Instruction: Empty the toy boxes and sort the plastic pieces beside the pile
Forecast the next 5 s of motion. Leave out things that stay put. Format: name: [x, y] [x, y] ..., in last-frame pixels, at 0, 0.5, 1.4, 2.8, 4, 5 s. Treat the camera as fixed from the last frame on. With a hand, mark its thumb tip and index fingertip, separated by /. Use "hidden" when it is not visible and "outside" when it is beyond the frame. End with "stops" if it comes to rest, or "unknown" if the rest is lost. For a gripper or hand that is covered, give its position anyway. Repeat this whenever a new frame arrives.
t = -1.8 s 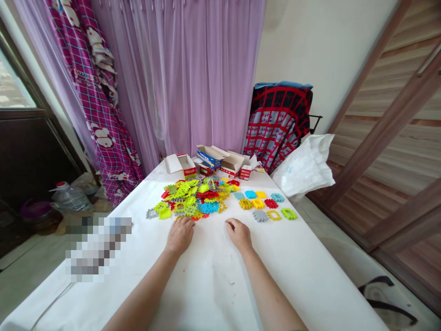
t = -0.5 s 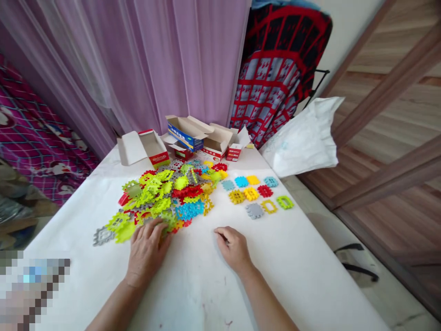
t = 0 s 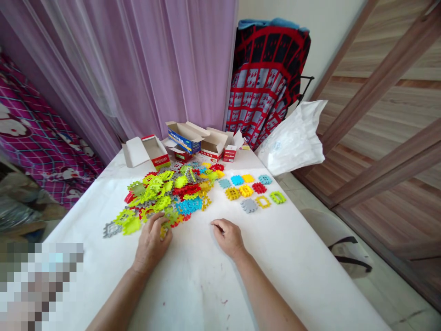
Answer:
green square gear piece: [163, 230] [217, 216] [219, 197] stops
left hand: [167, 229]/[168, 222] [211, 225]/[215, 211] [215, 203]/[220, 193] [180, 229]/[188, 224] [191, 229]/[194, 223] [180, 221]/[184, 216]
right hand: [216, 227]/[209, 226] [241, 217]/[237, 214] [239, 217]/[234, 215] [219, 194]/[218, 193] [217, 221]/[216, 217] [213, 226]/[217, 219]

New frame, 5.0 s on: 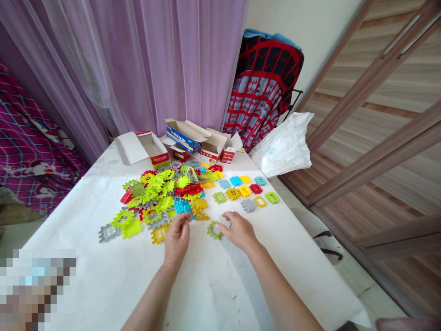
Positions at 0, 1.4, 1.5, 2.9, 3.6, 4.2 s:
green square gear frame: [216, 230] [225, 216] [225, 215] [227, 211] [223, 210] [223, 197]
right hand: [218, 224]/[220, 218] [227, 219]/[231, 212] [221, 221]/[229, 214] [226, 214]/[228, 209] [224, 216]/[228, 206] [219, 200]/[227, 192]

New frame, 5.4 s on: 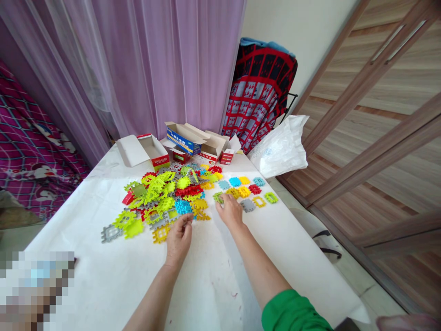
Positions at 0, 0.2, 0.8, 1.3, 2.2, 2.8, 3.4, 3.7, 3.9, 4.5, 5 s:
yellow square gear piece: [199, 204] [199, 204] [201, 206] [218, 205] [231, 211] stops
left hand: [189, 223]/[192, 218] [187, 221]/[190, 218] [187, 221]/[191, 218] [188, 222]/[191, 219] [189, 222]/[191, 220] [189, 223]/[191, 220] [182, 236]/[184, 232] [179, 243]/[182, 238] [177, 247]/[181, 241] [180, 249]/[187, 244] [179, 240]/[184, 232]
right hand: [218, 204]/[219, 199] [216, 215]/[213, 216] [207, 211]/[205, 201] [216, 208]/[212, 204] [231, 216]/[235, 211] [228, 222]/[226, 222] [218, 225]/[216, 228] stops

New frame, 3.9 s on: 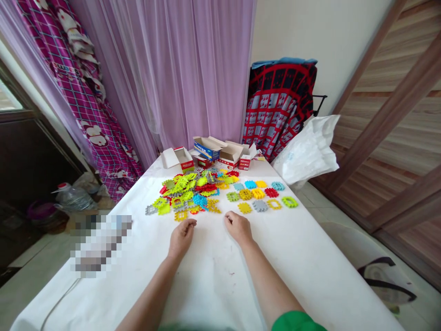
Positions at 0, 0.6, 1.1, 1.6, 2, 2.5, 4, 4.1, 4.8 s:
blue square gear frame: hidden hidden [200, 200] [200, 200] [202, 198] [203, 203] [210, 215] stops
left hand: [191, 226]/[195, 223] [193, 228]/[199, 226] [194, 222]/[198, 217] [199, 211]/[203, 204] [201, 202]/[202, 201] [204, 205]/[202, 209] [208, 215]/[205, 215] stops
right hand: [227, 218]/[225, 219] [228, 217]/[226, 218] [229, 218]/[227, 219] [224, 213]/[222, 215] [224, 214]/[222, 215] [224, 213]/[221, 214] [217, 221]/[217, 222] [218, 220]/[216, 217] [211, 225]/[211, 213]

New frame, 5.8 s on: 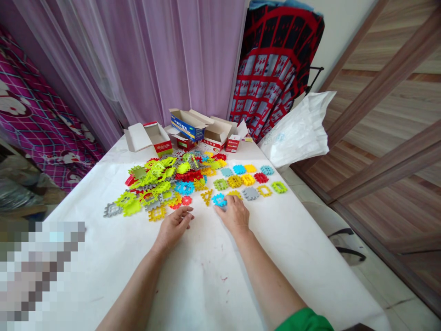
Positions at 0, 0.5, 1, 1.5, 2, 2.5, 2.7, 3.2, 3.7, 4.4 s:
blue square gear frame: [185, 188] [185, 188] [185, 188] [185, 188] [185, 188] [191, 203] [191, 208] [196, 217] [220, 197] [219, 200]
yellow triangular gear piece: [206, 197] [206, 197] [206, 197] [202, 192] [197, 187] stops
left hand: [192, 217]/[193, 212] [192, 217]/[192, 212] [187, 210]/[186, 207] [175, 203]/[175, 201] [176, 204]/[176, 200] [184, 208]/[185, 208] [187, 210]/[186, 211] [192, 218]/[191, 218] [189, 211]/[189, 212] [188, 213]/[189, 212]
right hand: [218, 206]/[224, 201] [218, 207]/[222, 203] [205, 207]/[205, 207] [190, 198]/[188, 194] [189, 198]/[189, 197] [193, 207]/[195, 209] [195, 215]/[198, 203] [200, 223]/[195, 208] [221, 206]/[218, 191] [223, 207]/[220, 193]

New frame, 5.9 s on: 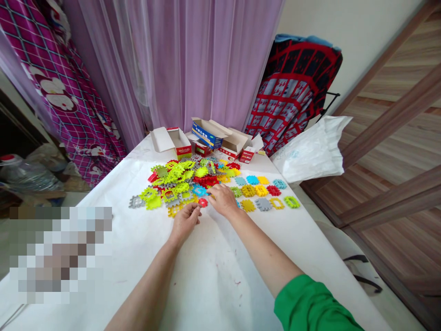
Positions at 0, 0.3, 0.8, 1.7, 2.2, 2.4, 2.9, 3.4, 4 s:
blue square gear frame: [201, 191] [207, 201] [205, 207] [230, 208] [234, 204] stops
left hand: [201, 207]/[201, 208] [201, 205]/[198, 202] [201, 205]/[199, 204] [208, 213]/[207, 211] [207, 212]/[207, 211] [208, 212]/[207, 211] [203, 209]/[202, 209] [167, 197]/[158, 194] [173, 197]/[169, 199]
right hand: [209, 196]/[206, 194] [212, 199]/[210, 200] [210, 212]/[208, 197] [230, 218]/[227, 203] [238, 213]/[233, 199] [237, 213]/[232, 199] [227, 206]/[223, 205] [214, 221]/[208, 222] [214, 220]/[208, 220]

